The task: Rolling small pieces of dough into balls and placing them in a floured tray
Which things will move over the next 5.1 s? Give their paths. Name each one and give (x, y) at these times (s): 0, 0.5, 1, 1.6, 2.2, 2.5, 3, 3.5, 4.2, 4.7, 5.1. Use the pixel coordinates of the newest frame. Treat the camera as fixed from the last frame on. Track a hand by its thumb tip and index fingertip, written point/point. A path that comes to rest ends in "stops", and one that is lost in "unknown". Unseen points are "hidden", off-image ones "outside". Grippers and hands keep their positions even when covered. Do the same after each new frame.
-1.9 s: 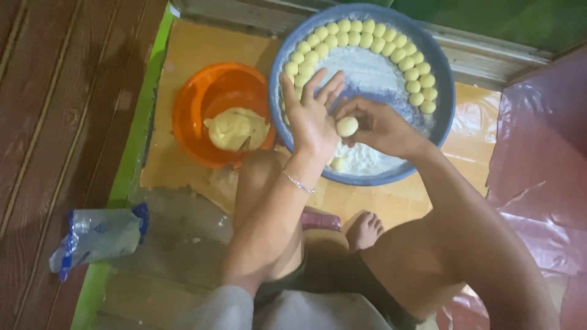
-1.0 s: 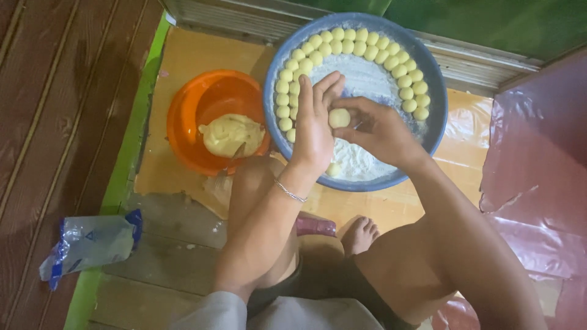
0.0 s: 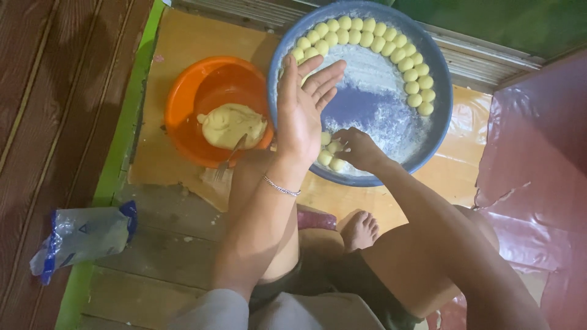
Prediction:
piece of yellow dough: hidden hidden hidden hidden hidden hidden (248, 110) (237, 114) (232, 103) (215, 86) (207, 90)
metal fork: (231, 155) (231, 155) (225, 154) (219, 153) (248, 131) (248, 130) (248, 126) (241, 126) (243, 126) (243, 129) (243, 119)
left hand: (285, 64)/(323, 57) (285, 63)/(321, 55) (204, 56)/(239, 43) (229, 161)/(236, 156) (253, 128)/(258, 121) (256, 123)/(251, 124) (246, 112)/(247, 107) (239, 110)/(234, 103) (232, 82)/(228, 87) (206, 68)/(207, 72) (198, 71)/(202, 76)
right hand: (340, 155)/(333, 140) (342, 150)/(337, 139) (336, 125)/(336, 121) (237, 176)/(230, 152) (261, 154)/(267, 158) (262, 146)/(266, 144) (262, 147)/(267, 150) (258, 143)/(258, 149) (258, 141)/(253, 130) (251, 141)/(256, 137) (262, 136)/(267, 137)

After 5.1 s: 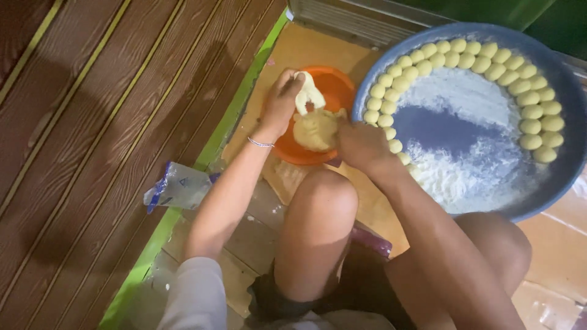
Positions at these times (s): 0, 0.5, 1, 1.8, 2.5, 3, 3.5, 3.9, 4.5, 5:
piece of yellow dough: (307, 93) (327, 104) (322, 110) (322, 111) (297, 131) (300, 130) (403, 79) (474, 108) (489, 121) (501, 131)
metal fork: (334, 120) (343, 89) (334, 84) (328, 91) (335, 132) (334, 123) (343, 129) (354, 135) (382, 152) (382, 152)
left hand: (304, 75)/(306, 80) (316, 120)/(319, 102) (313, 127)/(312, 118) (309, 124)/(309, 116) (299, 115)/(295, 116) (307, 123)/(303, 97) (377, 40)/(423, 22) (426, 35)/(489, 33) (412, 65)/(478, 56) (477, 101)/(532, 84)
right hand: (344, 143)/(347, 145) (332, 116)/(338, 113) (326, 112)/(337, 116) (332, 118)/(327, 118) (337, 141)/(337, 141) (331, 145)/(334, 140) (395, 102)/(419, 64) (477, 119)/(479, 78) (428, 117)/(436, 69) outside/(584, 22)

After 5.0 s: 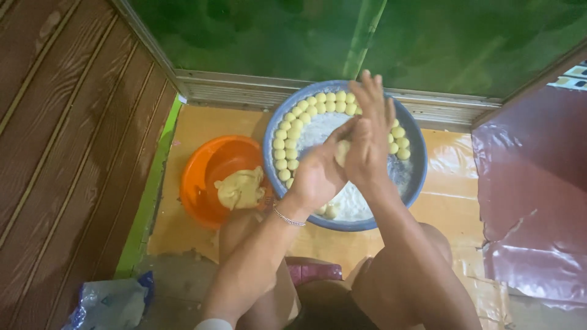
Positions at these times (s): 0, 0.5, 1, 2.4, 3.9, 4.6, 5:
left hand: (323, 136)/(351, 116) (297, 128)/(345, 127) (266, 121)/(326, 109) (325, 143)/(331, 139) (305, 118)/(330, 101) (264, 112)/(312, 98) (262, 116)/(313, 95)
right hand: (365, 123)/(348, 81) (324, 133)/(317, 107) (309, 159)/(296, 123) (336, 151)/(335, 145) (294, 170)/(280, 134) (290, 159)/(276, 128) (290, 165)/(284, 125)

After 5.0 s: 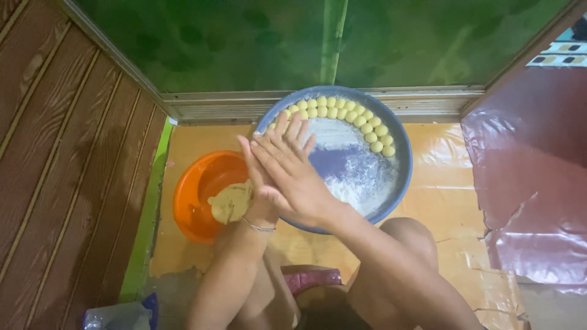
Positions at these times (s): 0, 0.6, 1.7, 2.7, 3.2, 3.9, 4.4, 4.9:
left hand: (237, 137)/(285, 111) (283, 144)/(311, 132) (300, 148)/(305, 147) (301, 151)/(307, 155) (302, 149)/(304, 142) (298, 147)/(301, 147) (304, 158)/(302, 147) (291, 145)/(297, 152)
right hand: (265, 181)/(256, 144) (287, 148)/(288, 108) (307, 152)/(315, 167) (308, 144)/(319, 180) (302, 142)/(311, 177) (309, 133)/(314, 174) (315, 129)/(315, 173) (306, 136)/(315, 169)

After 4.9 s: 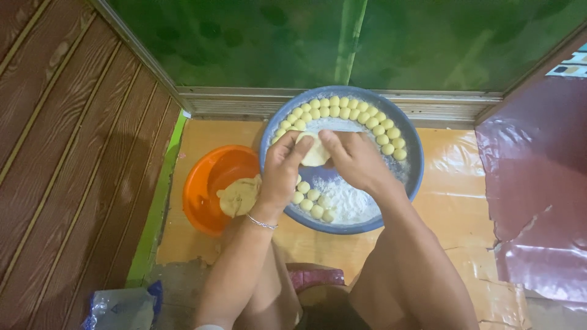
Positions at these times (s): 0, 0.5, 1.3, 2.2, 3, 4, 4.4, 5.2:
piece of yellow dough: (314, 149) (317, 151) (314, 147) (315, 155) (334, 167) (352, 154) (358, 157) (358, 156)
left hand: (308, 140)/(313, 148) (315, 143)/(318, 143) (305, 138)/(314, 137) (306, 138)/(315, 135) (333, 149)/(335, 152) (352, 126)/(351, 140) (360, 139)/(357, 142) (352, 139)/(356, 145)
right hand: (323, 132)/(329, 166) (334, 126)/(329, 162) (322, 132)/(323, 169) (323, 138)/(324, 166) (353, 147)/(346, 169) (366, 135)/(358, 136) (364, 143)/(359, 151) (379, 140)/(360, 141)

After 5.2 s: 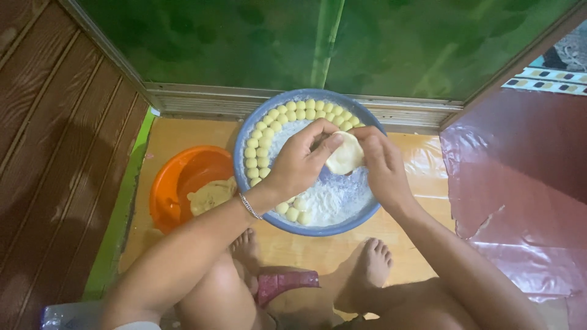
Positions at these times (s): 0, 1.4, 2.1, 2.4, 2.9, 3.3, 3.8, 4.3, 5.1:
piece of yellow dough: (344, 153) (350, 158) (344, 157) (342, 166) (351, 166) (349, 163) (360, 152) (347, 153) (358, 158)
left hand: (339, 136)/(342, 142) (351, 151)/(348, 150) (345, 137)/(345, 148) (347, 142)/(348, 152) (353, 146)/(353, 157) (348, 148)/(348, 154) (347, 137)/(355, 146) (350, 140)/(356, 143) (358, 150)/(357, 147)
right hand: (364, 138)/(345, 139) (360, 150)/(357, 142) (355, 143)/(350, 154) (351, 145)/(348, 156) (361, 140)/(361, 141) (360, 140)/(353, 145) (377, 129)/(374, 126) (363, 140)/(356, 136) (368, 136)/(364, 134)

